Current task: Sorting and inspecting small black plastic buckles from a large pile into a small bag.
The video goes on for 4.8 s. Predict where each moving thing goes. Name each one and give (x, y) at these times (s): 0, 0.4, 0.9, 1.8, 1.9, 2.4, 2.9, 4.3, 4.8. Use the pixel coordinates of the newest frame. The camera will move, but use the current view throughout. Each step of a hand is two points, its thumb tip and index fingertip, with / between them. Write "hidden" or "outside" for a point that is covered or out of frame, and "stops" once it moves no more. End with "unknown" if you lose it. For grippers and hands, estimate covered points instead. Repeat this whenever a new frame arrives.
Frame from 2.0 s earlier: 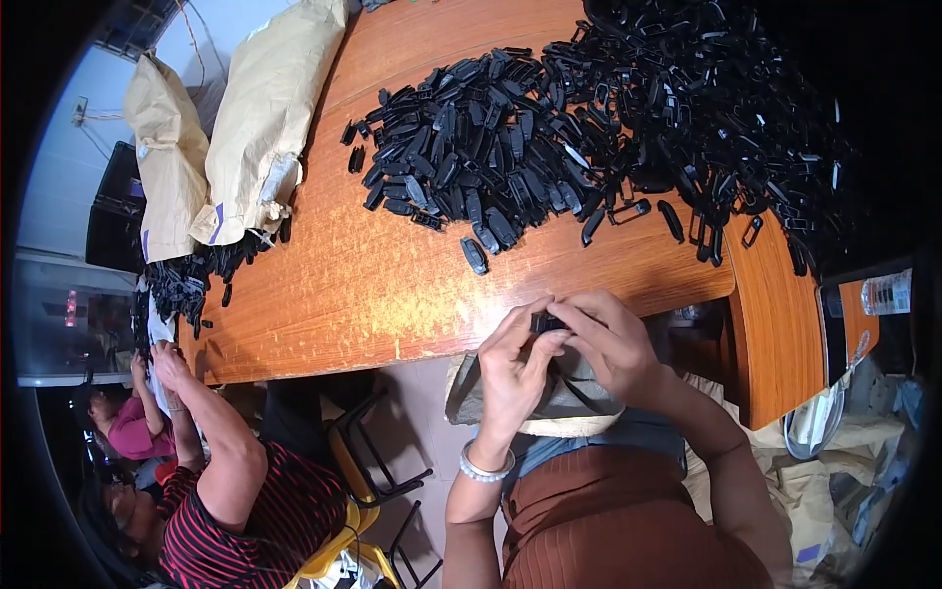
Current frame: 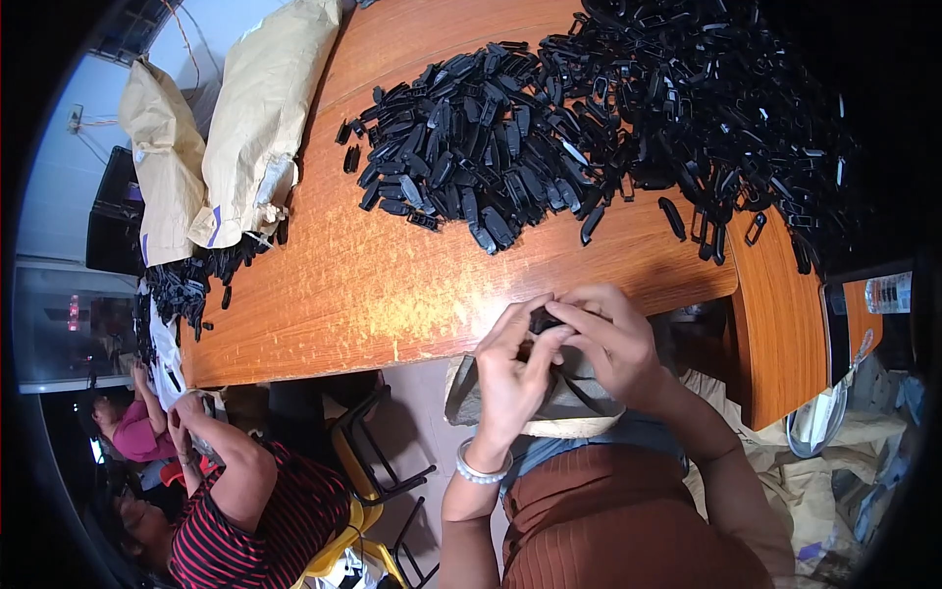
black buckle frame: (556, 320) (572, 336) hidden hidden hidden hidden hidden hidden hidden
black oval buckle cover: (483, 237) (483, 237) (479, 233) (543, 313) (543, 313) (544, 311) (529, 301) hidden hidden
black buckle frame: (592, 222) (592, 222) (597, 216) (566, 308) (575, 302) (556, 310) (544, 306) hidden hidden
left hand: (557, 327)/(551, 302) (539, 342)/(555, 323) (489, 228)/(466, 227) (545, 332)/(544, 305) (548, 332)/(546, 305) (558, 320)/(558, 297) (510, 294)/(536, 291) (558, 297)/(530, 276) (538, 315)/(551, 283)
right hand: (574, 336)/(559, 300) (577, 344)/(572, 327) (597, 220)/(610, 220) (579, 321)/(559, 296) (585, 320)/(567, 294) (572, 325)/(559, 290) (567, 286)/(560, 283) (598, 158)/(596, 139) (618, 224)/(618, 216)

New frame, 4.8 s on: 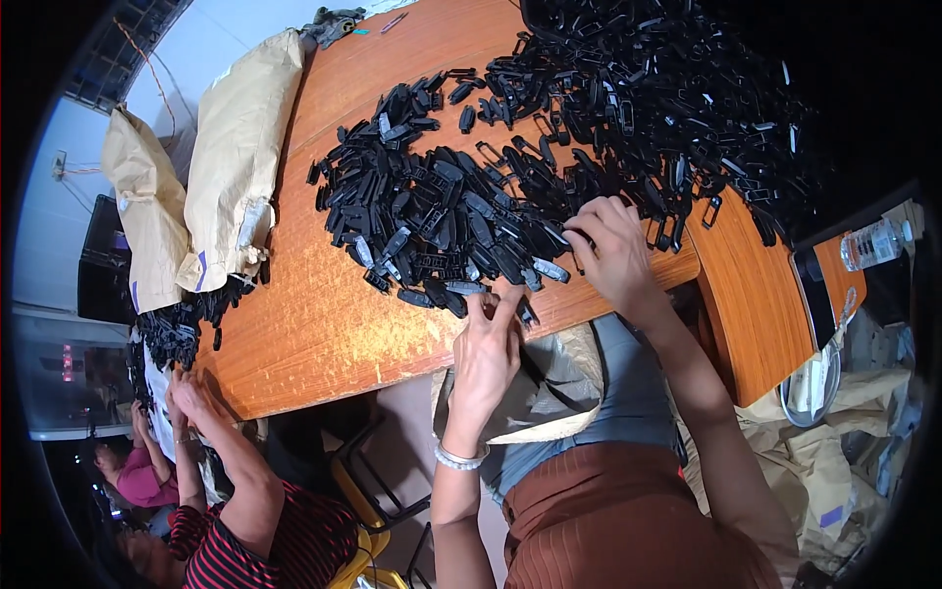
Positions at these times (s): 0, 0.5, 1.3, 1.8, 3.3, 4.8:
black oval buckle cover: (525, 312) (511, 309) (520, 333) (534, 340) hidden hidden
black buckle frame: hidden hidden (580, 295) (556, 332) hidden hidden
black oval buckle cover: hidden hidden hidden hidden (555, 254) (547, 314)
black buckle frame: hidden hidden hidden hidden (586, 242) (575, 302)
left hand: (510, 324)/(518, 292) (534, 319)/(530, 308) (546, 347)/(533, 311) (541, 352)/(537, 335) (561, 293)/(558, 273) (551, 328)/(543, 305)
right hand: (576, 228)/(575, 220) (513, 165)/(533, 167) (566, 311)/(546, 278) (580, 336)/(552, 312) (581, 246)/(584, 230) (588, 310)/(569, 284)

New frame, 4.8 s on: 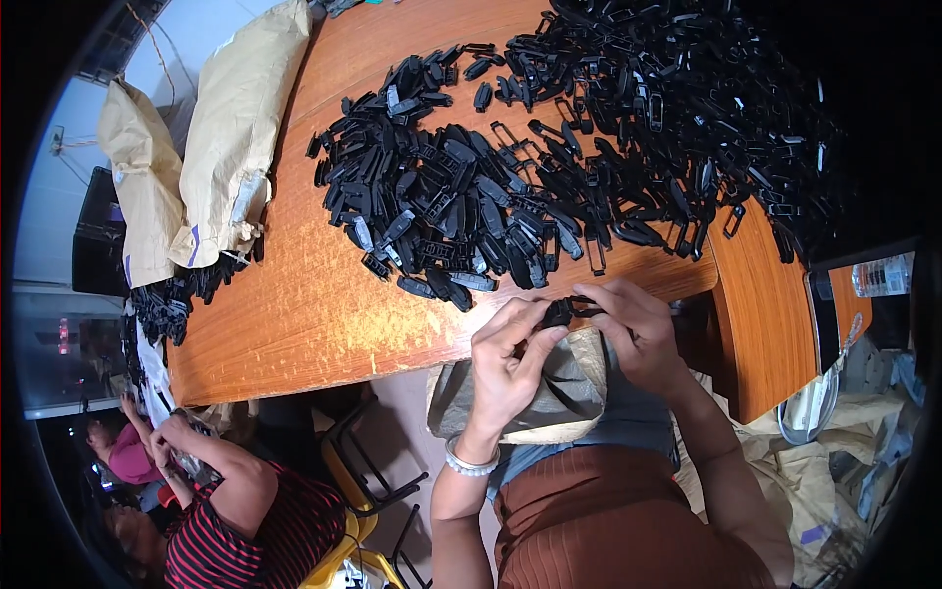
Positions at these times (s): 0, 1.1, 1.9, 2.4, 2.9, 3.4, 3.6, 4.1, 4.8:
black oval buckle cover: (555, 315) (557, 319) (556, 339) hidden hidden hidden hidden hidden hidden
black buckle frame: (586, 306) (581, 320) (570, 345) hidden hidden hidden hidden hidden hidden
black oval buckle cover: hidden hidden hidden (502, 300) (526, 329) (534, 341) (541, 329) (545, 355) hidden
black buckle frame: (595, 256) (595, 256) (595, 256) (603, 254) (584, 299) (556, 337) (558, 331) (564, 356) hidden
left hand: (558, 331)/(551, 306) (560, 333)/(558, 310) (533, 328)/(557, 321) (519, 279)/(505, 284) (532, 341)/(527, 310) (542, 351)/(535, 334) (552, 343)/(548, 326) (538, 363)/(547, 346) (487, 291)/(488, 276)
right hand: (599, 316)/(581, 287) (598, 334)/(580, 305) (585, 341)/(577, 328) (599, 267)/(612, 261) (590, 312)/(584, 274) (580, 347)/(558, 319) (573, 350)/(555, 320) (571, 363)/(560, 348) (592, 240)/(597, 227)

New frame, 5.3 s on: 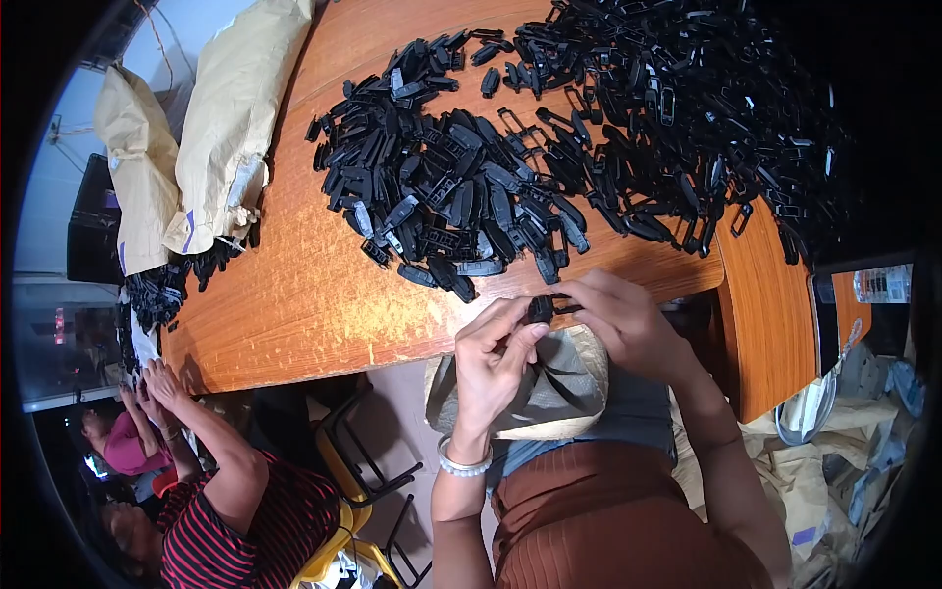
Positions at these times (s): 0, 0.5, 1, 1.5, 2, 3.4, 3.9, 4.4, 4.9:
black buckle frame: (567, 303) (579, 318) hidden hidden hidden hidden hidden hidden hidden
black oval buckle cover: hidden hidden hidden (515, 249) (550, 301) hidden hidden hidden hidden
black buckle frame: hidden hidden hidden (598, 220) (586, 302) hidden hidden hidden hidden
black oval buckle cover: hidden hidden hidden hidden (534, 262) (531, 263) (548, 330) (558, 334) (579, 319)
black buckle frame: hidden hidden hidden (559, 244) (559, 244) (563, 257) (586, 328) (581, 334) (604, 322)
left hand: (540, 325)/(536, 299) (546, 325)/(546, 294) (524, 236)/(515, 262) (518, 252)/(502, 240) (560, 318)/(549, 286) (534, 272)/(515, 271) (556, 349)/(550, 317) (563, 348)/(560, 323) (568, 315)/(579, 299)
right hand: (580, 316)/(562, 287) (576, 328)/(566, 305) (567, 173)/(573, 166) (606, 238)/(594, 214) (588, 315)/(566, 279) (563, 263)/(567, 244) (587, 338)/(567, 308) (588, 351)/(567, 319) (607, 329)/(598, 306)

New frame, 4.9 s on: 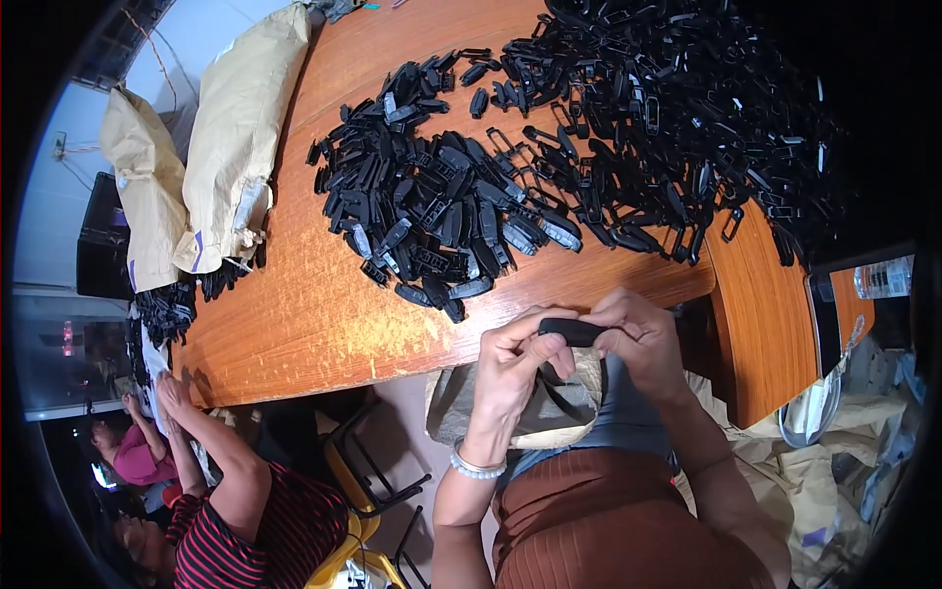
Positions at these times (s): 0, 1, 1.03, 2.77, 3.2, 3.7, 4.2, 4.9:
black oval buckle cover: (559, 233) (561, 280) (562, 280) hidden hidden hidden hidden hidden
black oval buckle cover: hidden hidden hidden hidden (544, 282) (540, 301) (544, 324) hidden
black buckle frame: hidden (561, 221) (561, 221) (560, 235) (573, 276) (559, 303) (565, 328) hidden
left hand: (556, 328)/(568, 313) (559, 298)/(552, 268) (559, 300)/(554, 272) (525, 243)/(526, 232) (549, 300)/(544, 274) (544, 313)/(540, 288) (533, 331)/(546, 310) (488, 222)/(475, 228)
right hand: (596, 340)/(586, 318) (606, 293)/(591, 261) (606, 295)/(591, 264) (567, 248)/(575, 239) (579, 281)/(564, 254) (571, 317)/(556, 284) (568, 342)/(561, 318) (553, 213)/(552, 197)

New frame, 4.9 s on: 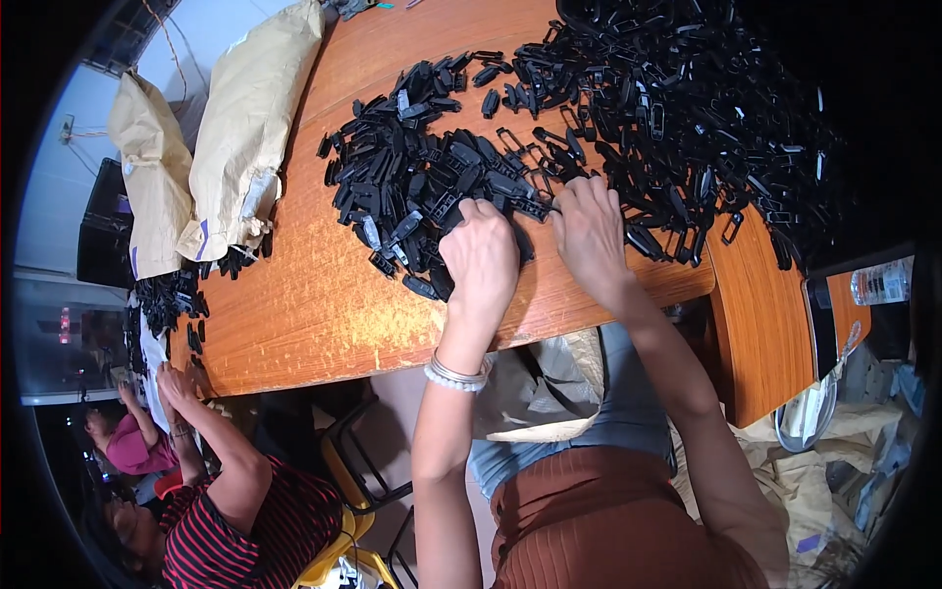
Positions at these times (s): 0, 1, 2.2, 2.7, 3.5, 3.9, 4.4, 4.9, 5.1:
black oval buckle cover: hidden hidden (490, 246) (534, 262) (550, 323) hidden hidden hidden hidden
black buckle frame: hidden hidden (566, 173) (564, 253) (572, 326) hidden hidden hidden hidden
black oval buckle cover: hidden hidden hidden hidden hidden hidden (495, 280) (531, 310) (534, 305)
black buckle frame: hidden hidden hidden hidden (572, 222) (572, 221) (565, 250) (552, 310) (548, 305)
left hand: (497, 217)/(485, 223) (548, 302)/(549, 292) (497, 242)/(477, 229) (534, 281)/(523, 258) (542, 333)/(552, 312) (465, 301)/(466, 279) (498, 299)/(484, 272) (534, 324)/(525, 306) (543, 316)/(535, 293)
right hand: (561, 211)/(560, 195) (565, 312)/(548, 281) (577, 180)/(577, 168) (583, 267)/(562, 235) (576, 331)/(565, 310) (584, 251)/(586, 245) (581, 261)/(572, 236) (563, 325)/(546, 296) (559, 322)/(544, 292)

